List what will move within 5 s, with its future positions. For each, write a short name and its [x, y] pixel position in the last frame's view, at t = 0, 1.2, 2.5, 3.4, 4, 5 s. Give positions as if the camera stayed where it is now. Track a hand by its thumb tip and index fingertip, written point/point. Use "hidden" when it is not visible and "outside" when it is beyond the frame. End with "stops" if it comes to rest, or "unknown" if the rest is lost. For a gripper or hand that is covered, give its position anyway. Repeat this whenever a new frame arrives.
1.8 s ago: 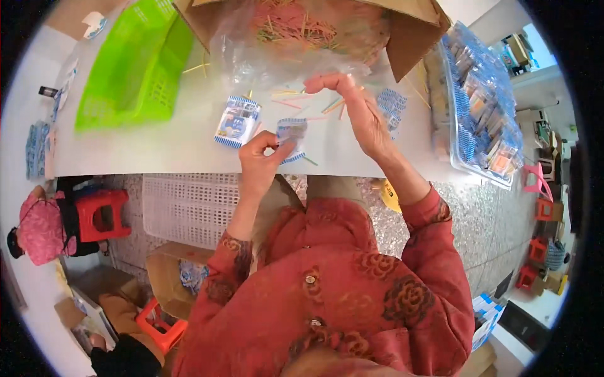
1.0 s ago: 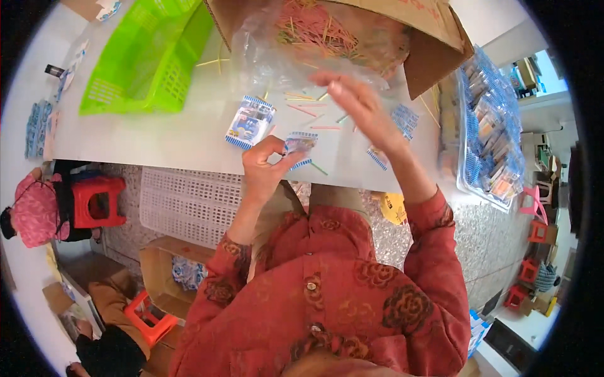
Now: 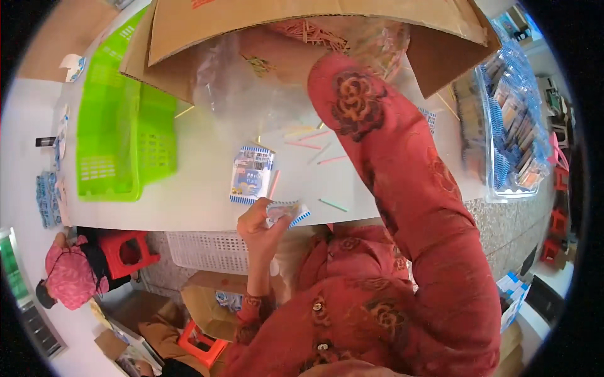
blue-and-white striped plastic packet: [288, 213] [298, 215] [333, 200] [333, 182] [361, 206] [397, 170]
bunch of pink sticks: hidden [325, 136] [353, 181] [336, 153] hidden hidden
left hand: [286, 217]/[281, 208] [299, 211]/[290, 214] [330, 198]/[323, 196] [328, 171]/[327, 161] [337, 191]/[339, 186] [235, 161]/[223, 158]
right hand: [222, 46]/[213, 42] [318, 143]/[321, 144] [343, 197]/[343, 192] [349, 152]/[338, 144] [366, 189]/[360, 169] [413, 147]/[420, 131]

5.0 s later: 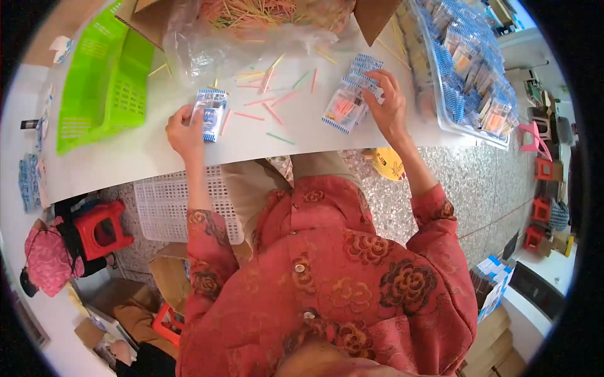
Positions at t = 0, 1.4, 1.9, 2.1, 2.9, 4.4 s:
blue-and-white striped plastic packet: [210, 115] [198, 111] [178, 115] [193, 120] [268, 147] [278, 160]
left hand: [197, 110]/[187, 109] [184, 111]/[184, 113] [166, 117]/[167, 114] [174, 121]/[176, 118] [262, 148]/[260, 147] [281, 162]/[276, 161]
right hand: [364, 92]/[369, 75] [211, 100]/[210, 78] [210, 101]/[205, 85] [204, 80]/[202, 72] [274, 134]/[272, 123] [286, 152]/[280, 145]

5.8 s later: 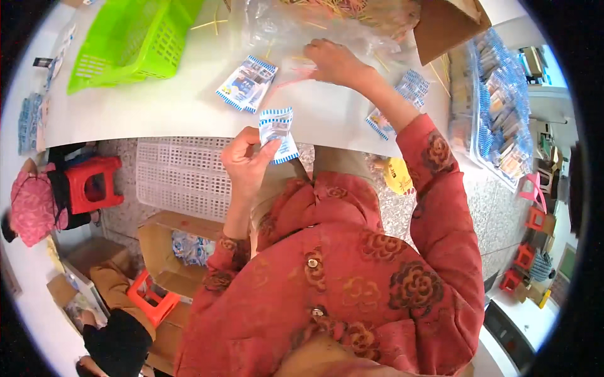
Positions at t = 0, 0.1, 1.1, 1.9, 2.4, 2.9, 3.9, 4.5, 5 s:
blue-and-white striped plastic packet: [278, 135] [278, 135] [279, 132] [299, 122] [314, 119] [315, 123] [287, 115] [297, 118] [306, 119]
small bunch of pink and yellow sticks: hidden hidden hidden [341, 73] [350, 110] [353, 114] hidden hidden hidden
few yellow, pink and green sticks: hidden hidden hidden hidden hidden hidden [334, 68] [340, 62] [345, 58]
left hand: [276, 141]/[269, 140] [276, 141]/[269, 140] [276, 137]/[270, 137] [293, 127]/[286, 125] [310, 127]/[305, 124] [308, 127]/[306, 122] [281, 121]/[273, 123] [291, 122]/[288, 118] [298, 124]/[295, 120]
right hand: [310, 72]/[307, 53] [311, 71]/[309, 57] [309, 86]/[300, 77] [342, 65]/[343, 66] [354, 112]/[351, 105] [348, 123]/[342, 113] [347, 82]/[337, 53] [344, 75]/[335, 68] [351, 62]/[351, 59]

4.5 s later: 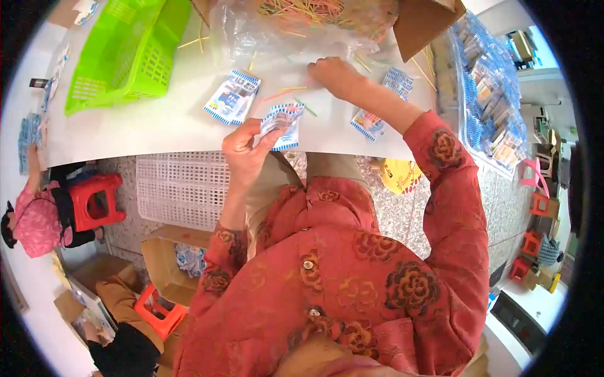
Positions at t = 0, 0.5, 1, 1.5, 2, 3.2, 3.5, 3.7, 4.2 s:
blue-and-white striped plastic packet: [282, 126] [290, 127] [301, 120] [304, 121] [304, 120] [305, 114] [303, 113] [304, 110] [293, 113]
few yellow, pink and green sticks: [322, 68] [327, 63] [338, 63] [334, 62] [333, 65] [318, 78] [317, 83] hidden hidden
left hand: [277, 131]/[273, 128] [284, 132]/[280, 129] [295, 126]/[291, 124] [296, 127]/[292, 123] [296, 127]/[292, 123] [299, 121]/[294, 119] [300, 118]/[295, 117] [299, 117]/[295, 115] [289, 120]/[286, 118]
right hand: [329, 80]/[320, 74] [332, 66]/[332, 63] [336, 78]/[332, 73] [331, 73]/[328, 73] [330, 76]/[325, 74] [320, 91]/[320, 89] [315, 96]/[309, 86] [312, 82]/[298, 74] [307, 62]/[293, 59]

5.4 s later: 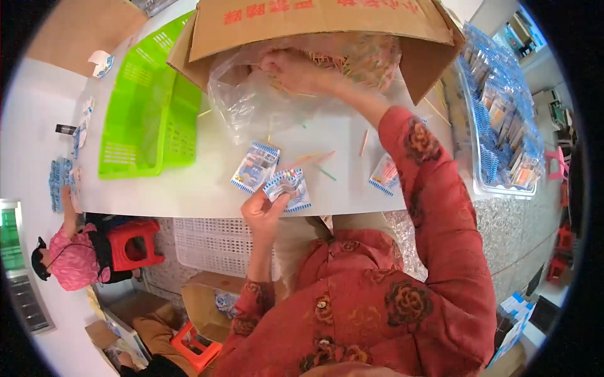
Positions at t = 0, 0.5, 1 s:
left hand: [281, 195]/[278, 183] [290, 196]/[287, 187] [295, 197]/[293, 188]
right hand: [264, 72]/[260, 68] [246, 44]/[245, 40] [249, 51]/[257, 41]

